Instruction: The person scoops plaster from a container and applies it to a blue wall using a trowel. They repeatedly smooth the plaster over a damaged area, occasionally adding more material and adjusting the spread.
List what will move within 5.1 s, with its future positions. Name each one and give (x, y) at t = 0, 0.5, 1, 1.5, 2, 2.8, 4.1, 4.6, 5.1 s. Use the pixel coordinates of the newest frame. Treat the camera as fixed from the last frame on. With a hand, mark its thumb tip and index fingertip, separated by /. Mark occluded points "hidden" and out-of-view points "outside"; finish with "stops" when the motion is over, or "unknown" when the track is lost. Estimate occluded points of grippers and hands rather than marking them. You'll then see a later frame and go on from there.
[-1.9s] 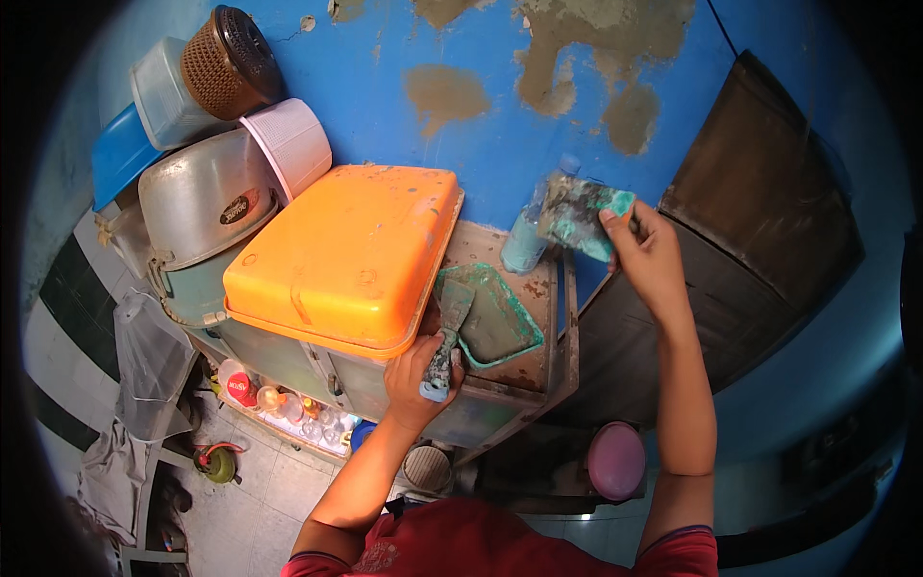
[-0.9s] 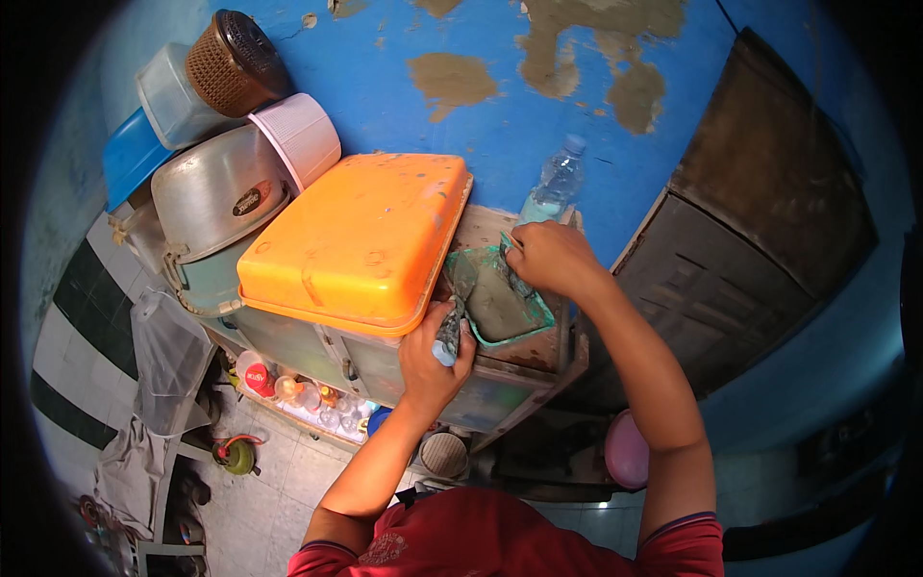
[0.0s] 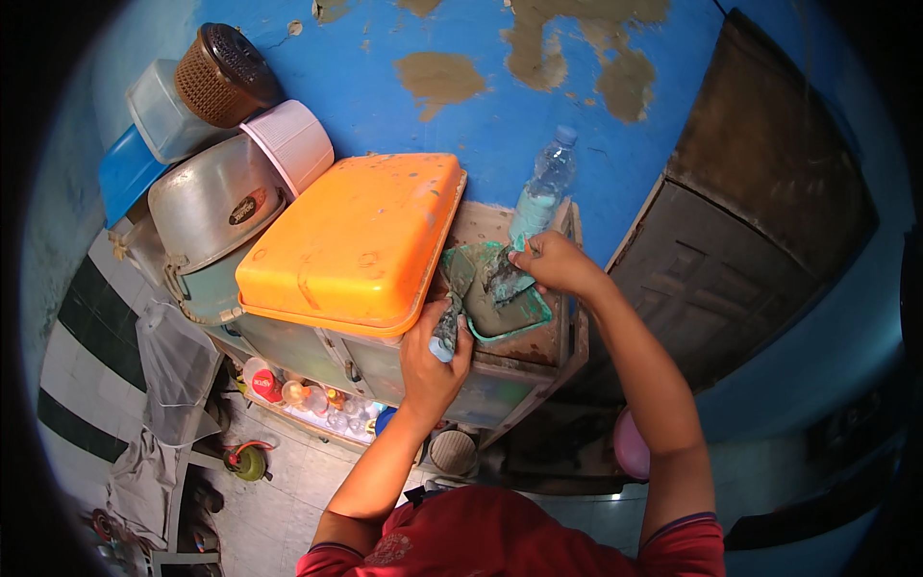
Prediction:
wide teal-stained plaster scraper: (508, 274) (511, 263) (521, 266) (507, 279) (501, 287) (543, 260) outside outside outside
putty knife with light blue handle: (451, 307) (452, 308) (453, 307) (452, 310) (452, 310) (456, 308) (464, 326) stops
left hand: (460, 324)/(445, 302) (464, 324)/(446, 301) (461, 323)/(446, 300) (464, 327)/(444, 301) (461, 324)/(445, 302) (467, 331)/(447, 304) (474, 340)/(457, 315) stops
right hand: (512, 258)/(531, 275) (508, 247)/(526, 249) (520, 249)/(547, 262) (505, 261)/(528, 274) (501, 269)/(522, 284) (554, 242)/(558, 262) outside outside outside

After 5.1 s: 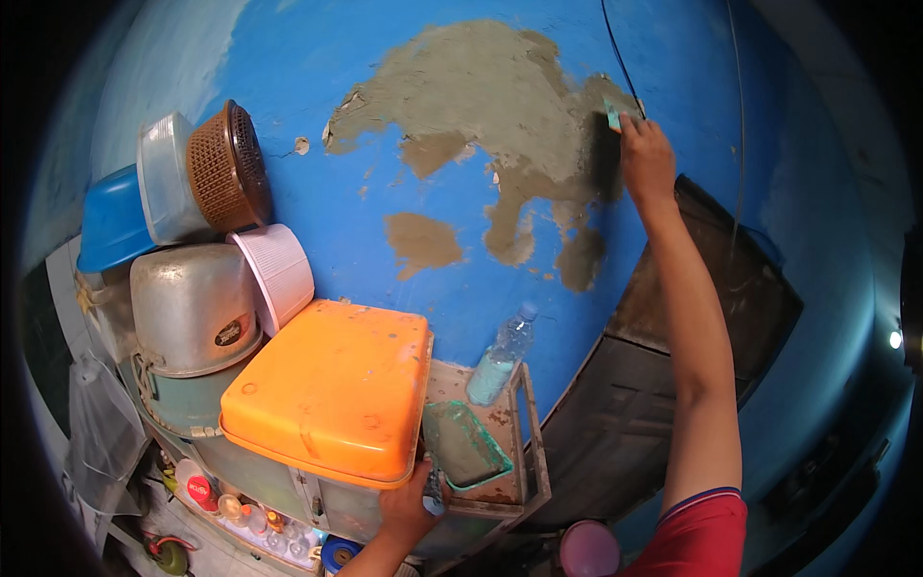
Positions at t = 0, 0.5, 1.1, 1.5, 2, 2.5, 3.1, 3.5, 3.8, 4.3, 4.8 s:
wide teal-stained plaster scraper: (622, 115) (581, 205) (601, 193) (582, 211) (593, 194) (597, 212) (526, 383) (474, 434) (470, 435) (460, 441) (466, 444)
right hand: (627, 129)/(625, 115) (591, 223)/(588, 201) (612, 217)/(608, 193) (583, 231)/(584, 208) (594, 221)/(591, 194) (608, 235)/(603, 211) (536, 377)/(532, 373) (481, 428)/(491, 420) (474, 429)/(484, 423) (464, 433)/(468, 431) (470, 434)/(487, 437)

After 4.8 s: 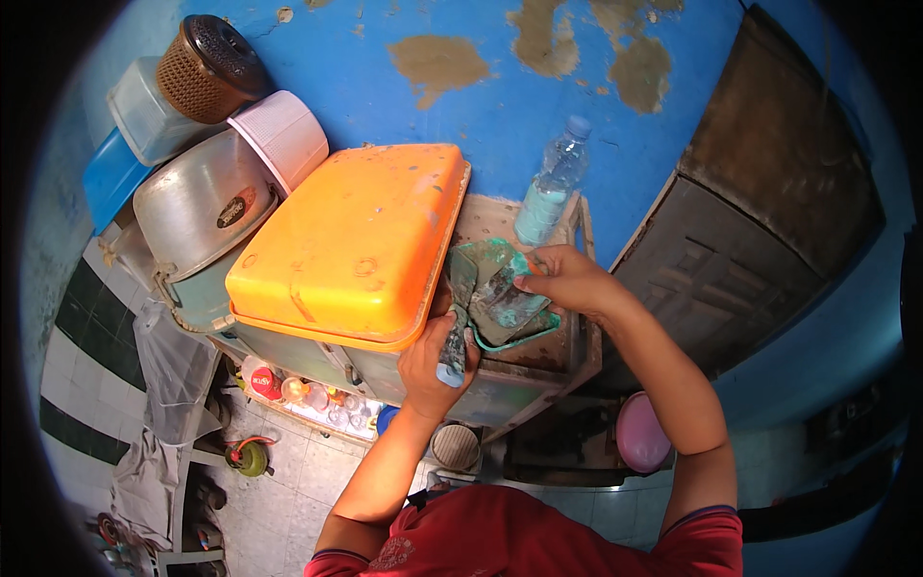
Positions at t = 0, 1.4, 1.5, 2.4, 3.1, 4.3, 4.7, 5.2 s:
wide teal-stained plaster scraper: (509, 293) (669, 146) (693, 98) (625, 16) (664, 54) (658, 84) (674, 19) (672, 49)
right hand: (514, 281)/(534, 285) (689, 142)/(681, 148) (716, 102)/(708, 106) (618, 40)/(625, 14) (677, 85)/(662, 54) (668, 108)/(656, 79) (679, 55)/(672, 23) (676, 79)/(670, 45)

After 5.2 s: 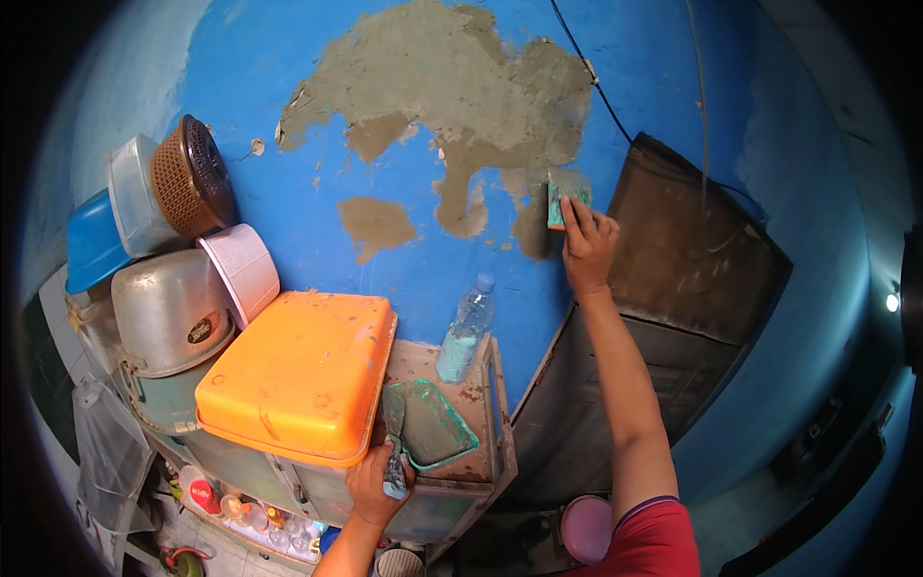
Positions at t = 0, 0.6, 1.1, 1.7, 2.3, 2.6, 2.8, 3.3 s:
wide teal-stained plaster scraper: (568, 198) (549, 234) (545, 242) (558, 220) (550, 211) (535, 266) (543, 260) (540, 277)
right hand: (572, 223)/(565, 196) (558, 259)/(547, 233) (548, 269)/(541, 244) (566, 249)/(556, 221) (556, 240)/(545, 212) (541, 287)/(531, 262) (550, 280)/(543, 255) (545, 298)/(535, 274)

